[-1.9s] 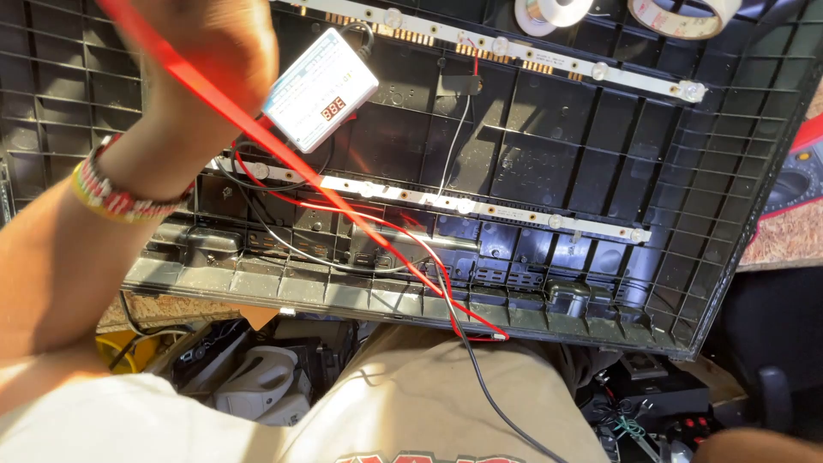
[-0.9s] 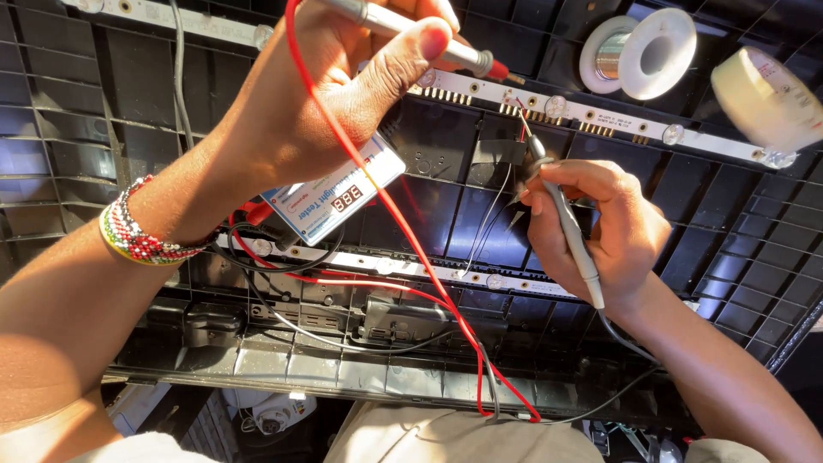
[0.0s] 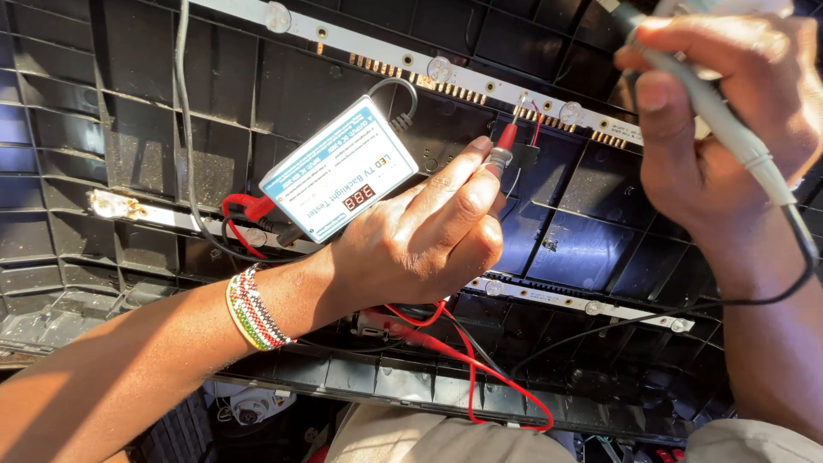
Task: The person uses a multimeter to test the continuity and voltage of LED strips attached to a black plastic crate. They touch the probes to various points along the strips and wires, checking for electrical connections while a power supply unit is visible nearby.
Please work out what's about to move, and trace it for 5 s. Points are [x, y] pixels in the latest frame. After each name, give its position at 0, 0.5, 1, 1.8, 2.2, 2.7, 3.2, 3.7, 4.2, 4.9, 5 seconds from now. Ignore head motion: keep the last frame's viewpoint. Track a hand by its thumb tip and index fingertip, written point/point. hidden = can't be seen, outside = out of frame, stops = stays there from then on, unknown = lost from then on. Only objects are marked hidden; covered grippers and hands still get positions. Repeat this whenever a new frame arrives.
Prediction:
red-tipped grey test probe: [478, 186] [481, 173] [486, 168] [487, 172] [483, 172] [480, 177] stops
black-tipped grey test probe: [707, 105] [662, 72] [669, 63] [673, 61] [649, 42] [635, 37] [634, 39] [630, 40] [630, 39] [638, 35] [641, 28]
left hand: [492, 228]/[478, 230] [491, 203]/[476, 216] [488, 204]/[480, 214] [486, 208]/[479, 211] [486, 207]/[472, 219] [483, 212]/[471, 222] [491, 216]/[472, 218] [497, 218]/[472, 219] [500, 220]/[470, 221] [491, 222]/[472, 219] [485, 218]/[467, 215]
right hand: [647, 87]/[651, 37] [613, 69]/[620, 42] [629, 64]/[626, 42] [656, 62]/[635, 55] [618, 34]/[601, 63] [609, 35]/[601, 56] [605, 36]/[598, 60] [600, 35]/[591, 61] [596, 35]/[593, 58] [593, 32]/[583, 63] [590, 38]/[578, 67]

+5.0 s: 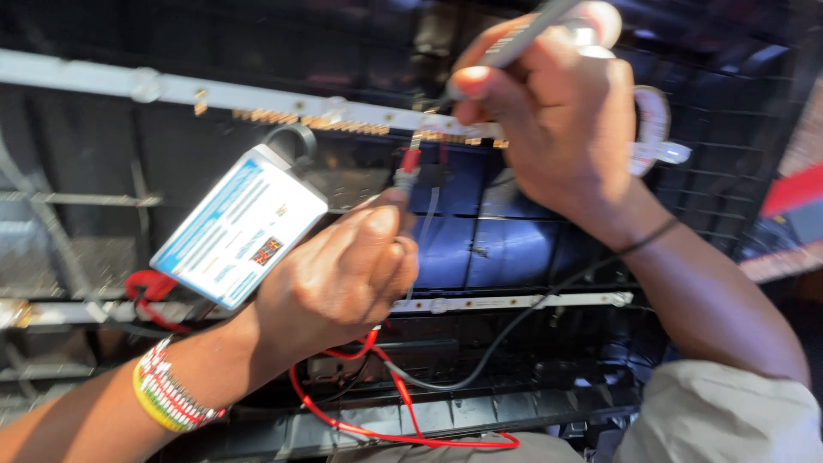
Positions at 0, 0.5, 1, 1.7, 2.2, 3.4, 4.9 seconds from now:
black-tipped grey test probe: [509, 46] [524, 43] [530, 39] [464, 37] [469, 33] [480, 31] [446, 79]
left hand: [406, 246]/[391, 245] [405, 244]/[399, 226] [411, 242]/[397, 248] [406, 236]/[393, 254] [389, 239]/[386, 256] [391, 237]/[389, 249] [407, 239]/[400, 253]
right hand: [464, 62]/[466, 86] [489, 78]/[472, 89] [490, 65]/[476, 70] [455, 51]/[460, 36] outside/[470, 8] [465, 42]/[462, 38] [450, 54]/[465, 101]

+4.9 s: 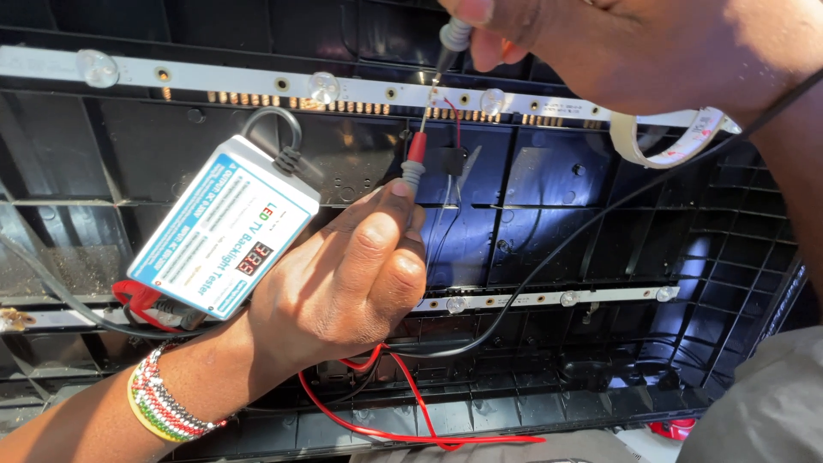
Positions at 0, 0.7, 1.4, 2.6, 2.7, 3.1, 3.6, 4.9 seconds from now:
red-tipped grey test probe: [406, 203] [396, 208] stops
black-tipped grey test probe: [457, 32] [457, 15] outside outside stops
left hand: [409, 240]/[403, 254] [401, 239]/[391, 266] [395, 241]/[387, 266] [396, 239]/[388, 263] [397, 243]/[390, 261] [393, 250]/[388, 256] [392, 255]/[387, 257] [397, 250]/[391, 253]
right hand: outside/[482, 61] outside/[463, 28] outside/[458, 6] outside/[460, 8] outside/[462, 11] outside/[466, 21] outside/[479, 45] outside/[464, 23]

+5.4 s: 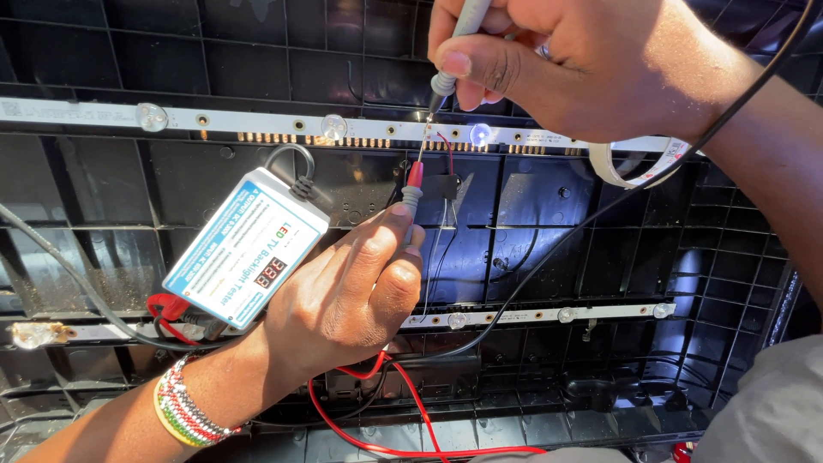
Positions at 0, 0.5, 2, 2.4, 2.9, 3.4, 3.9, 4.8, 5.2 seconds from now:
red-tipped grey test probe: [405, 223] [399, 221] [391, 219] [390, 220] [395, 218] [397, 218] [396, 218] [375, 224] [371, 224]
black-tipped grey test probe: [463, 36] [470, 30] [483, 17] [483, 14] [485, 12] [489, 9] [498, 5] outside outside
left hand: [408, 259]/[402, 267] [397, 261]/[398, 261] [400, 266]/[394, 278] [393, 273]/[388, 283] [402, 264]/[395, 273] [405, 262]/[394, 274] [407, 265]/[397, 273] [386, 255]/[390, 262] [386, 257]/[390, 260]
right hand: [446, 54]/[453, 76] [454, 51]/[481, 89] [443, 61]/[462, 75] [448, 61]/[469, 77] [442, 55]/[465, 80] [444, 61]/[460, 76] [444, 66]/[461, 74] [471, 54]/[466, 48] [460, 51]/[467, 65]

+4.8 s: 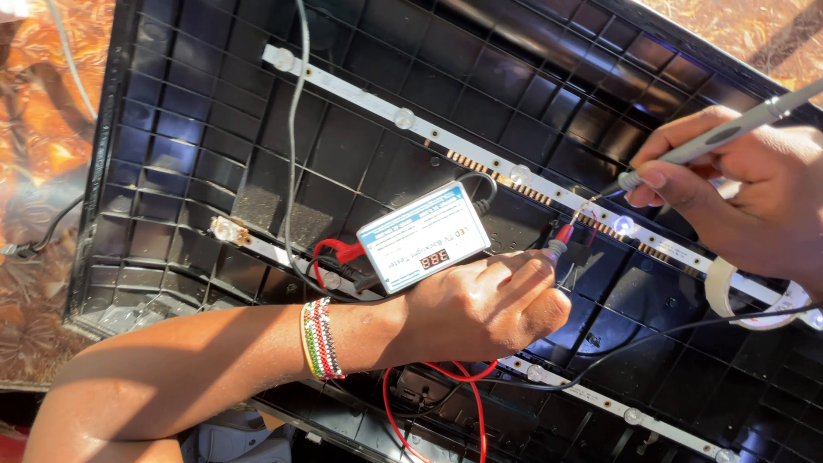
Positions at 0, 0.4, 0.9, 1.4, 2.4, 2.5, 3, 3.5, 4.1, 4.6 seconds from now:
red-tipped grey test probe: [544, 265] [541, 264] [552, 266] [564, 269] outside outside outside outside outside hidden
black-tipped grey test probe: [710, 139] [707, 139] [713, 140] [708, 152] [799, 385] outside [800, 402] outside outside outside
roll of masking tape: [755, 291] [755, 291] [755, 291] [755, 291] [779, 327] [785, 345] [765, 325] outside outside hidden
left hand: [548, 291]/[539, 299] [549, 292]/[540, 297] [552, 298]/[537, 302] [555, 307]/[552, 274] outside outside outside outside outside unknown
right hand: [653, 175]/[644, 168] [651, 170]/[643, 180] [645, 173]/[645, 176] [671, 173]/[659, 185] [783, 387]/[774, 388] outside [726, 401]/[758, 394] outside outside outside

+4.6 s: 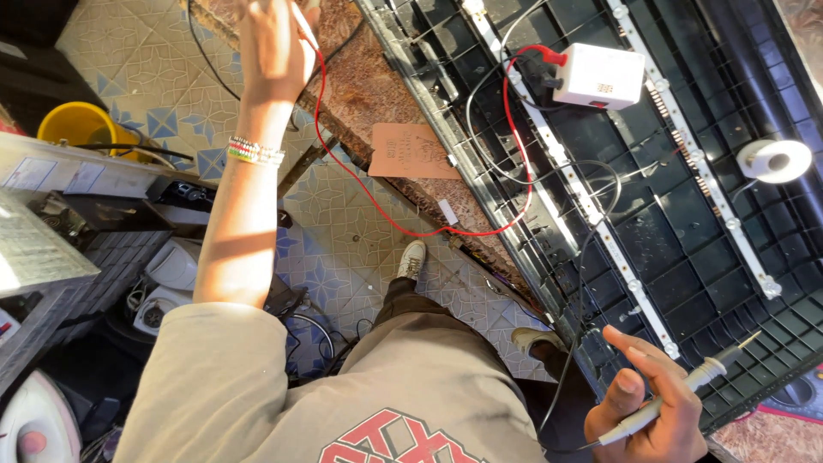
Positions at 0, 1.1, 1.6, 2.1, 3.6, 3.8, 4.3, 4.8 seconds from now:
red-tipped grey test probe: hidden hidden hidden hidden [322, 207] [339, 259] [300, 191] outside
black-tipped grey test probe: [669, 399] outside [614, 412] [602, 374] [441, 310] [432, 300] [625, 369] [633, 331]
right hand: [635, 372]/[638, 360] [711, 459]/[717, 444] [553, 386]/[566, 372] [558, 366]/[564, 344] [426, 320]/[435, 277] [403, 320]/[408, 277] [642, 416]/[615, 323] [636, 322]/[665, 321]

